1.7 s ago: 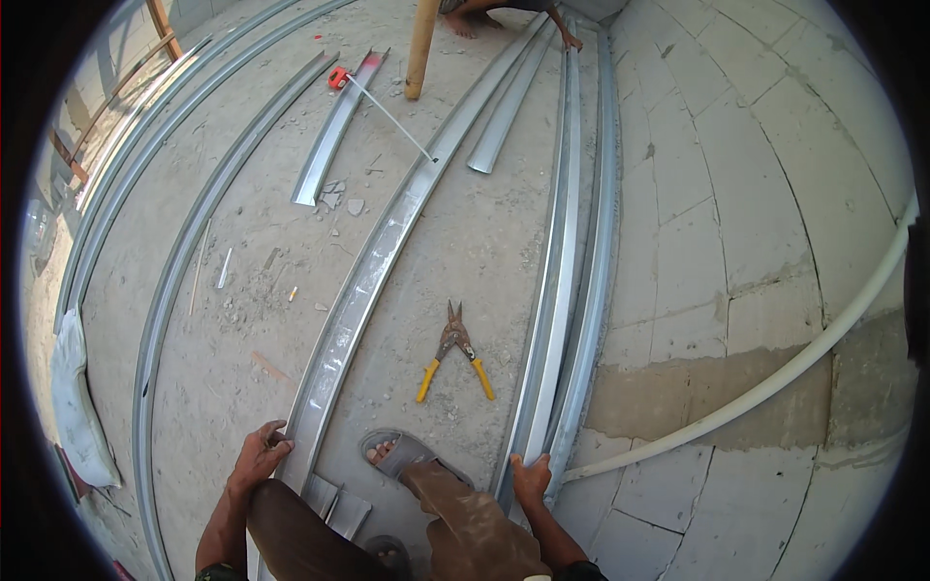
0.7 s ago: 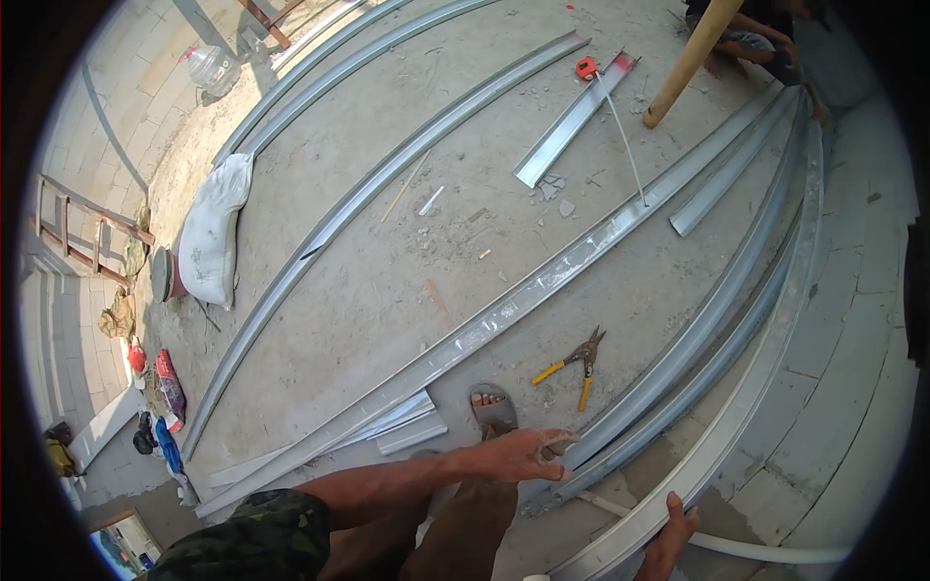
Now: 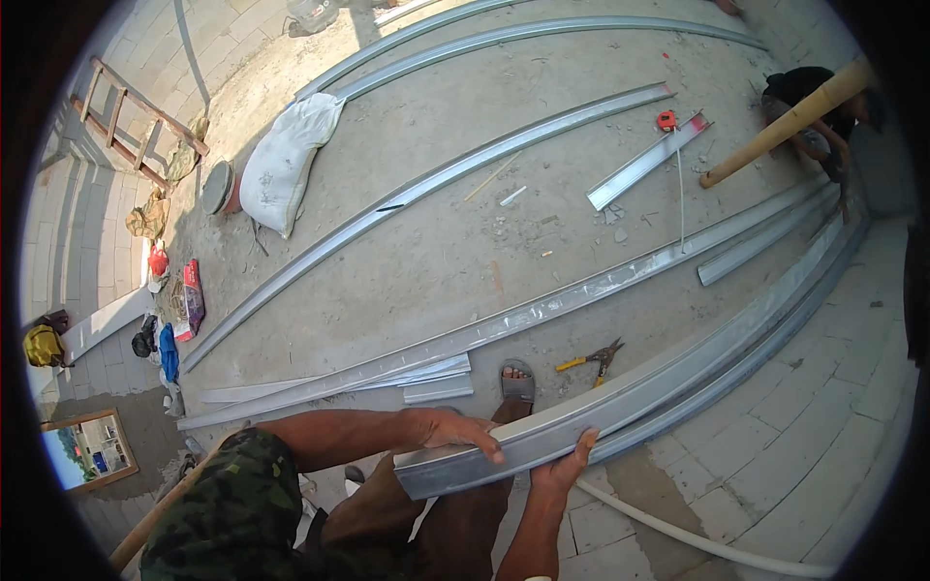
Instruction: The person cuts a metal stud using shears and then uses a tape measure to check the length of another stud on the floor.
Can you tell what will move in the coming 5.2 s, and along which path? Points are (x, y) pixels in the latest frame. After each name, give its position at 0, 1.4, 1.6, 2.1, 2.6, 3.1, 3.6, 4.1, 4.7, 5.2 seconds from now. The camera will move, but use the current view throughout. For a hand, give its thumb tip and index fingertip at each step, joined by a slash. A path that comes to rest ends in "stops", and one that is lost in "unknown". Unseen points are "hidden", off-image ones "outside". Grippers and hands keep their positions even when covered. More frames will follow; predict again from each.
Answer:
long silver metal stud: (683, 379) (400, 406) (398, 395) (299, 344) (305, 251) (293, 223) (259, 215) (244, 123) (341, 45) (389, 6)
left hand: (499, 461)/(508, 449) (225, 515)/(172, 440) (337, 510)/(304, 404) (238, 442)/(247, 345) (172, 328)/(182, 266) (118, 297)/(118, 270) unknown
right hand: (597, 430)/(574, 407) (709, 293)/(686, 287) (615, 318)/(592, 303) (607, 360)/(523, 342) (595, 254)/(596, 256) (355, 255)/(368, 252) (215, 275)/(222, 283) (258, 165)/(264, 172) (485, 27)/(492, 37) outside/(556, 22)

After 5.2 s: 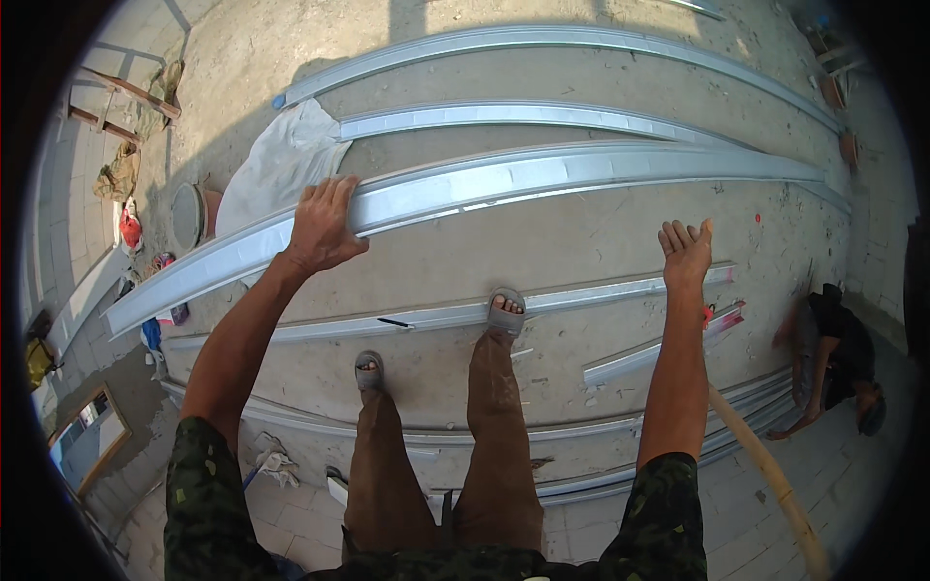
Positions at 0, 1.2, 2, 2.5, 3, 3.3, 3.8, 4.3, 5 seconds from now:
long silver metal stud: (465, 184) (586, 40) stops
white cigarette: hidden hidden hidden hidden hidden hidden hidden outside (502, 504)
left hand: (354, 239)/(353, 182) (376, 303)/(367, 279) (242, 446)/(236, 434) (262, 478)/(260, 466) (328, 516)/(320, 496) outside unknown
right hand: (710, 224)/(690, 233) (552, 365)/(552, 363) (512, 530)/(510, 534) (491, 513)/(493, 509) (485, 548)/(484, 545) (461, 556)/(459, 555) (388, 535)/(390, 535) (382, 532)/(383, 531) (516, 529)/(511, 525)

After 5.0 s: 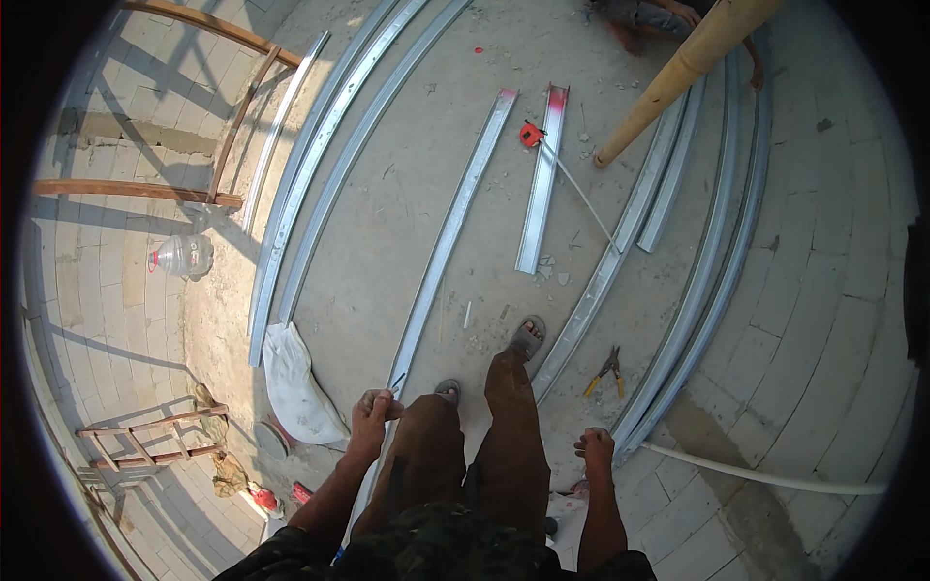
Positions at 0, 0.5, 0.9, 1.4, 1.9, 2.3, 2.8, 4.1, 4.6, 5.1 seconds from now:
red tape measure: (530, 135) (530, 135) (530, 135) (527, 134) (521, 156) (567, 273) (545, 479) (468, 550) (417, 565) (518, 576)
white cigarette: (397, 395) (464, 292) (466, 249) (459, 217) (450, 230) (458, 249) (449, 342) hidden hidden hidden
left hand: (383, 391)/(392, 400) (463, 294)/(460, 296) (465, 249)/(462, 251) (459, 218)/(459, 217) (449, 229)/(446, 232) (453, 242)/(454, 246) (462, 330)/(464, 335) (478, 547)/(463, 540) (418, 559)/(410, 551) (508, 549)/(503, 537)
right hand: (587, 430)/(586, 430) (569, 289)/(568, 295) (549, 186)/(565, 179) (529, 141)/(537, 130) (519, 170)/(528, 160) (547, 286)/(579, 277) (517, 468)/(552, 481) (425, 576)/(434, 568) (423, 573)/(426, 562) outside

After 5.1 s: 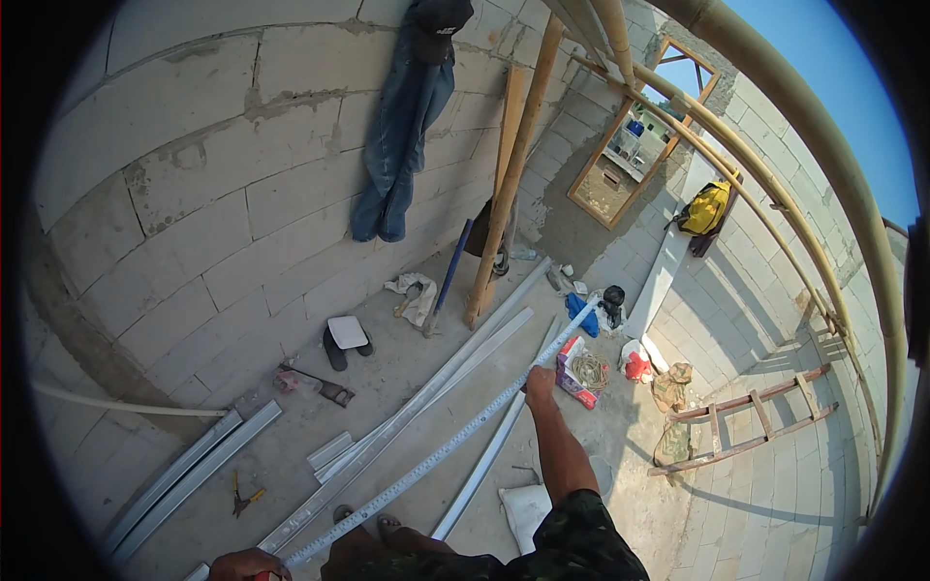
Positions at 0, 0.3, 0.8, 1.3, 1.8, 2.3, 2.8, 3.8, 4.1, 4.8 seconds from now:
red tape measure: (266, 575) outside (338, 514) (416, 492) (426, 503) (414, 519) (412, 525) (432, 507) (463, 468) (460, 461)
left hand: (282, 570)/(287, 577) (246, 569)/(254, 578) (352, 491)/(357, 497) (423, 459)/(424, 468) (429, 469)/(430, 475) (412, 486)/(415, 497) (409, 494)/(414, 507) (441, 468)/(446, 483) (467, 428)/(471, 442) (465, 416)/(468, 426)
right hand: (521, 373)/(523, 376) (527, 338)/(518, 338) (406, 426)/(399, 427) (476, 363)/(475, 364) (498, 339)/(498, 341) (481, 346)/(481, 352) (484, 350)/(481, 358) (526, 378)/(524, 382) (532, 352)/(531, 356) (499, 332)/(501, 338)

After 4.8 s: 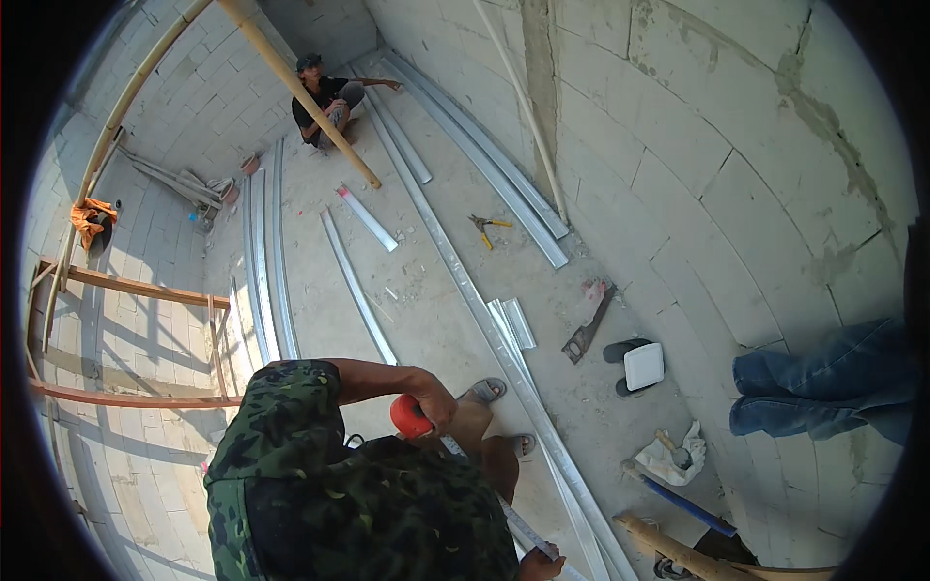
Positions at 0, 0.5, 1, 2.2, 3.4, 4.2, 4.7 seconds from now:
red tape measure: (411, 415) (358, 318) (263, 306) (244, 369) (332, 312) (269, 374) (302, 464)
left hand: (436, 436)/(426, 435) (369, 331)/(365, 335) (284, 303)/(287, 310) (261, 354)/(270, 358) (334, 276)/(343, 286) (281, 345)/(288, 355) (294, 436)/(305, 441)
right hand: (558, 544)/(549, 544) (563, 538)/(552, 541) (592, 457)/(580, 440) (577, 378)/(564, 376) (551, 535)/(544, 533) (554, 428)/(553, 425) (556, 342)/(555, 339)

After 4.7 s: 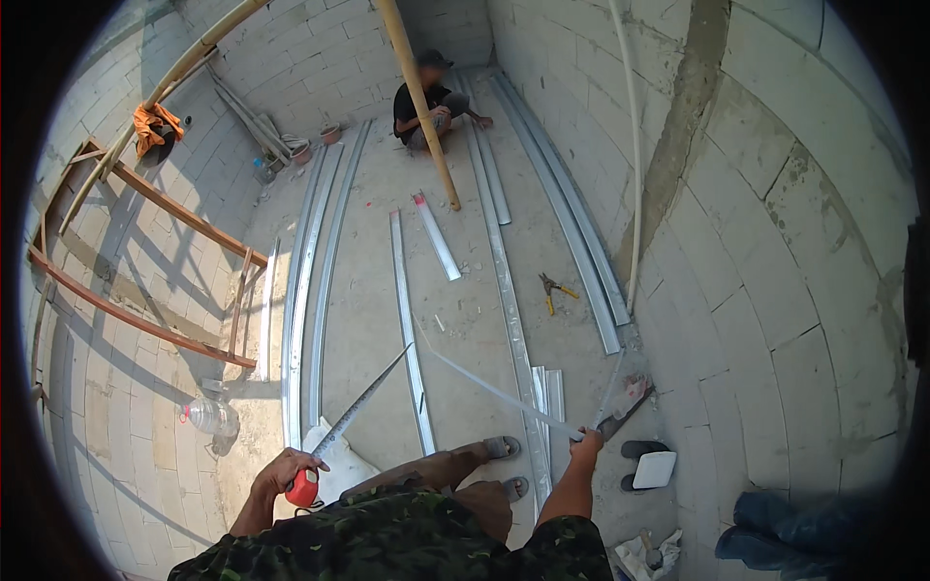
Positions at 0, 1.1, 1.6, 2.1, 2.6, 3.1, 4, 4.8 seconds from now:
red tape measure: (302, 487) (365, 435) (356, 441) (332, 420) (335, 366) (429, 315) (418, 492) (436, 463)
left hand: (310, 465)/(318, 472) (382, 408)/(389, 419) (379, 417)/(384, 427) (361, 408)/(362, 417) (352, 359)/(348, 365) (449, 321)/(441, 323) (429, 434)/(433, 443) (455, 414)/(449, 414)
right hand: (575, 431)/(574, 429) (585, 506)/(581, 502) (567, 513)/(571, 509) (560, 534)/(560, 531) (522, 558)/(524, 552) outside outside outside

